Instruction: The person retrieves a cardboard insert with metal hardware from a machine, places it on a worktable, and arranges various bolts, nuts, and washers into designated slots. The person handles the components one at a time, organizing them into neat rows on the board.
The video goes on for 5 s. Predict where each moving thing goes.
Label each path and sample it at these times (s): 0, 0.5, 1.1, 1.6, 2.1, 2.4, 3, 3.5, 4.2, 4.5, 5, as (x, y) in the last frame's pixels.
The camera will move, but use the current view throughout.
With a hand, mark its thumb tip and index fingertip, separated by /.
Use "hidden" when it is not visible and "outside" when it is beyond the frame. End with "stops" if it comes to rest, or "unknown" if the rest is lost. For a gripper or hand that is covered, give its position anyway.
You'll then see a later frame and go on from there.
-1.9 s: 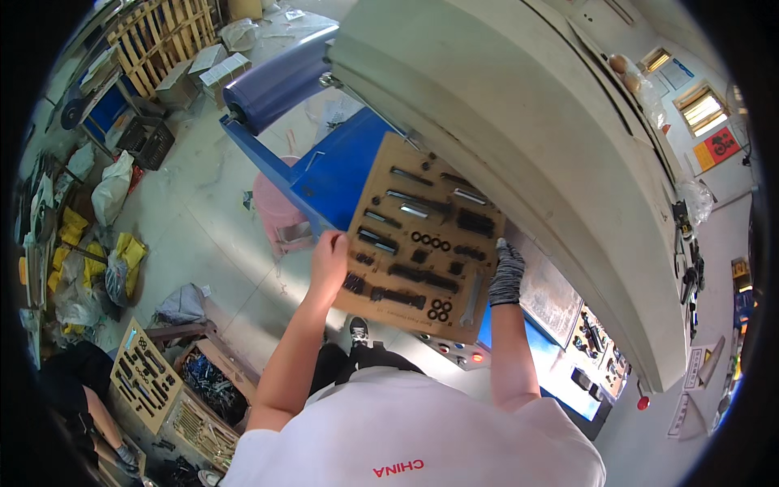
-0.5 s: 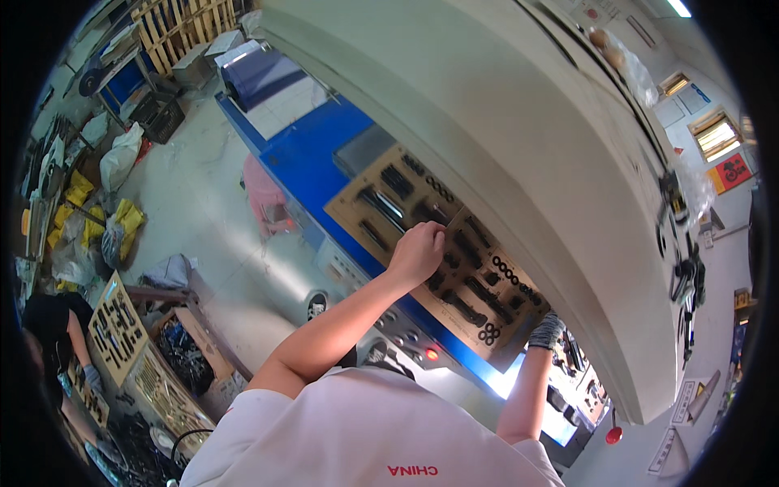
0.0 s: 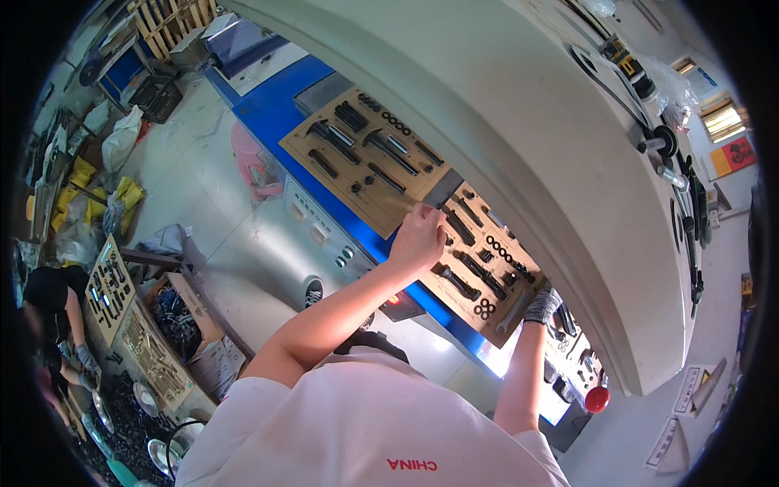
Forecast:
cardboard hardware board: (480, 261) (464, 245) (478, 231) (478, 231) (478, 231) (485, 228) (479, 235) (464, 253) (484, 203) stops
cardboard hardware board: (363, 156) (363, 156) (363, 156) (363, 156) (363, 156) (376, 140) (377, 144) (450, 151) stops
left hand: (442, 226)/(441, 217) (380, 232)/(381, 240) (390, 236)/(394, 243) (395, 240)/(398, 248) (309, 166)/(297, 154) (304, 152)/(289, 132) (315, 141)/(302, 122) (303, 183)/(299, 170) (365, 309)/(359, 303) (498, 342)/(491, 327) (475, 307)/(469, 295)
right hand: (542, 269)/(543, 270) (535, 257)/(538, 259) (382, 207)/(380, 191) (387, 194)/(389, 181) (488, 281)/(495, 266) (501, 326)/(506, 318) (502, 316)/(510, 308) (496, 314)/(505, 308) (481, 418)/(492, 408) (526, 463)/(531, 456) (598, 400)/(601, 394)

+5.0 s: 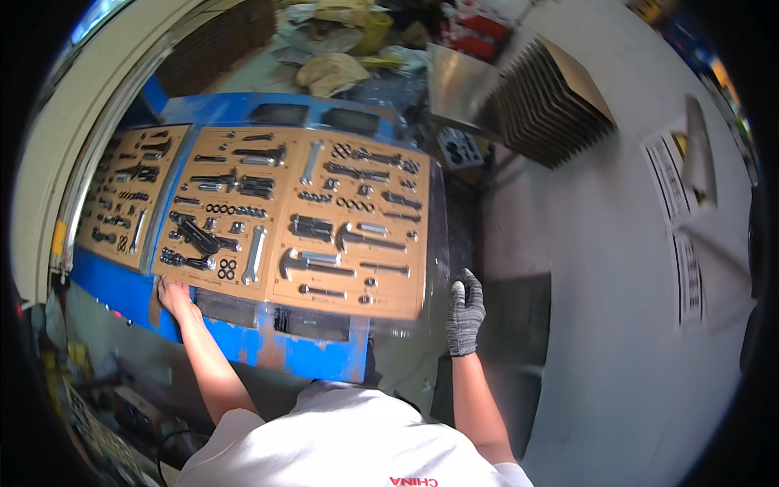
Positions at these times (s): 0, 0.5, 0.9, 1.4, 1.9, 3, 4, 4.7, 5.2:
film-sealed double hardware board: (286, 219) (290, 221) (279, 224) (274, 225) (279, 239) (280, 222) (289, 218) stops
black utility knife: (195, 234) (195, 234) (195, 234) (263, 323) (318, 349) (356, 178) (227, 188) (230, 175) (268, 96)
clear plastic film strip: hidden hidden hidden hidden hidden (185, 191) (186, 267) (181, 252) (206, 187)
left hand: (166, 272)/(166, 267) (192, 347)/(196, 346) (325, 375)/(327, 372) (322, 382)/(325, 371) (323, 378)/(330, 365) (266, 366)/(263, 362) (166, 328)/(171, 328) (145, 338)/(148, 336) (138, 315)/(130, 332)
right hand: (458, 283)/(464, 272) (431, 188)/(427, 182) (310, 134)/(299, 118) (289, 313)/(261, 308) (333, 359)/(325, 344) (367, 174)/(355, 172) (219, 194)/(213, 191) (236, 156)/(228, 156) (270, 85)/(266, 82)

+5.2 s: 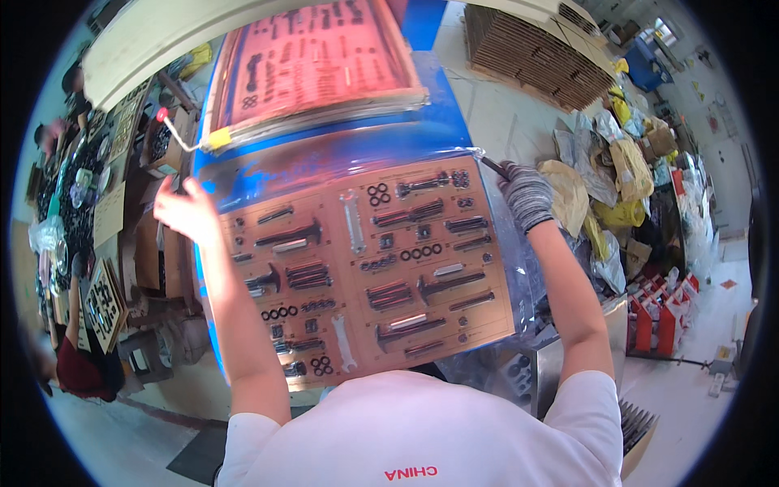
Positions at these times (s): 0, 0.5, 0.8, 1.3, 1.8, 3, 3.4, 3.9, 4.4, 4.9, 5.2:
film-sealed double hardware board: (353, 274) (353, 274) (353, 274) (353, 274) (353, 274) (339, 237) (376, 317) (403, 261) (425, 258) (506, 348) (599, 446)
black utility knife: (495, 168) (488, 172) (510, 219) (499, 360) (342, 204) (386, 362) (410, 301) (508, 262) (521, 341) (577, 412) (675, 441)
clear plastic film strip: (353, 164) (467, 165) (484, 174) (560, 174) hidden hidden hidden hidden hidden hidden hidden
left hand: (185, 181)/(168, 181) (474, 151)/(458, 137) (488, 139)/(483, 126) (579, 304)/(604, 302) (309, 244)/(293, 222) (203, 240)/(193, 246) (203, 245)/(227, 221) (325, 270)/(315, 262) (381, 138)/(368, 126) (462, 253)/(460, 254) (564, 465)/(560, 464)
right hand: (500, 176)/(502, 167) (489, 182)/(489, 165) (505, 225)/(502, 206) (504, 372)/(491, 347) (347, 219)/(348, 184) (387, 381)/(393, 370) (398, 343)/(392, 330) (491, 272)/(491, 271) (501, 335)/(511, 326) (560, 413)/(556, 408) (661, 447)/(659, 452)

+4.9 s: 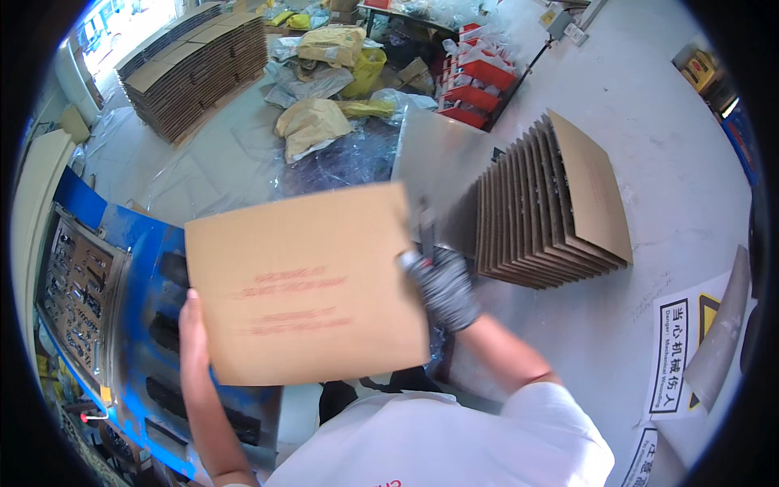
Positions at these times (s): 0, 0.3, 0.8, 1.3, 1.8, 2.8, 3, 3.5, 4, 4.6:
film-sealed double hardware board: (307, 286) (525, 201) (580, 190) (591, 194) (591, 194) (591, 194) (591, 194) hidden hidden hidden
black utility knife: (426, 231) (589, 95) (574, 102) (538, 61) (231, 486) (161, 375) (144, 346) hidden hidden (147, 368)
metal clamp frame with red-knob lever: (95, 418) (95, 418) (95, 418) (95, 418) (95, 418) (92, 428) (70, 425) (109, 418) (114, 412) (107, 415)
left hand: (191, 293)/(209, 287) (495, 271)/(502, 268) (608, 241)/(609, 259) (624, 374)/(634, 383) unknown
right hand: (406, 257)/(407, 256) (585, 116)/(593, 119) (570, 114)/(574, 120) (532, 79)/(528, 75) outside/(255, 486) (164, 391)/(165, 379) (144, 362)/(149, 356) (124, 318)/(128, 317) (167, 391)/(172, 392) (146, 374)/(151, 378)

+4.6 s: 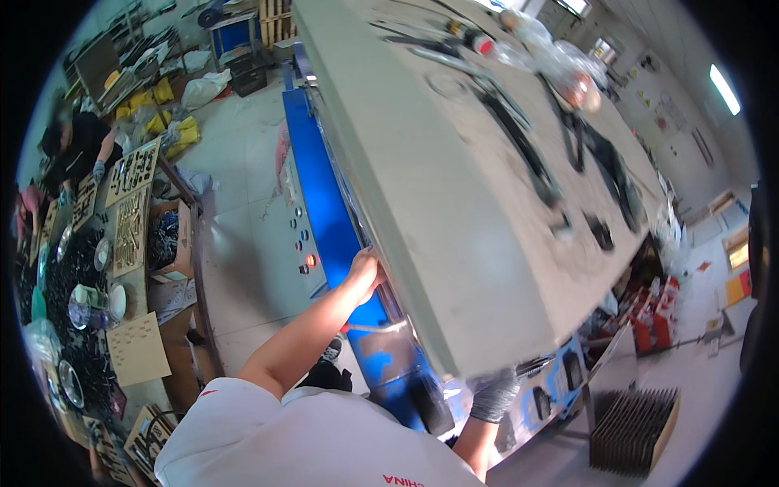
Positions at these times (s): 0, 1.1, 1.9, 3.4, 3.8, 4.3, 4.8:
black utility knife: (531, 366) (555, 466) (554, 288) hidden (455, 351) (481, 383) hidden
metal clamp frame with red-knob lever: (371, 329) (371, 319) (371, 319) hidden (372, 340) (421, 293) (421, 293)
left hand: (384, 245)/(395, 246) (409, 370)/(399, 379) (404, 347)/(401, 352) (333, 254)/(333, 256) (357, 265)/(357, 273) (321, 240)/(311, 234) (226, 352)/(222, 346)
right hand: (503, 361)/(502, 366) (546, 455)/(558, 454) (546, 294)/(551, 293) (550, 269)/(554, 266) (461, 341)/(457, 330) (480, 394)/(490, 380) (302, 349)/(299, 344)

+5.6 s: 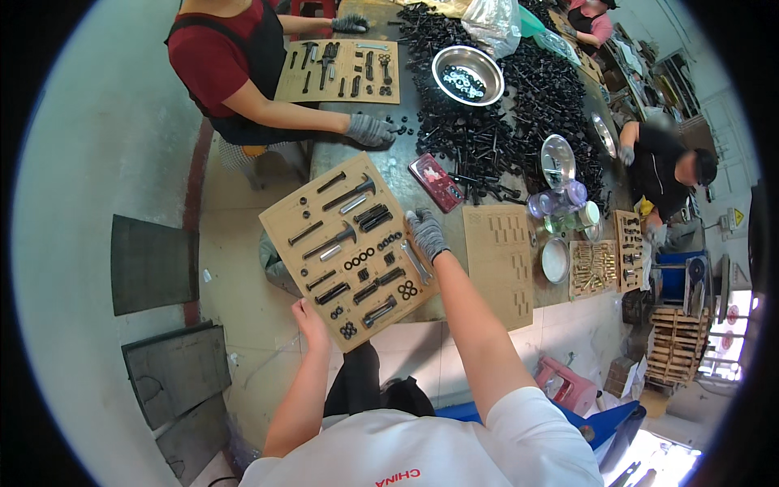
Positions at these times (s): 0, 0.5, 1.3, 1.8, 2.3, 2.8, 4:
cardboard hardware board: (351, 250) (352, 244) (534, 354) (568, 456) outside (554, 481) outside
left hand: (301, 300)/(306, 299) (295, 297)/(301, 297) (476, 316)/(471, 317) (576, 408)/(569, 405) (579, 462)/(575, 460) (573, 475)/(571, 473) outside
right hand: (408, 214)/(412, 215) (412, 221)/(411, 225) (547, 379)/(541, 376) (545, 483)/(542, 480) outside outside outside

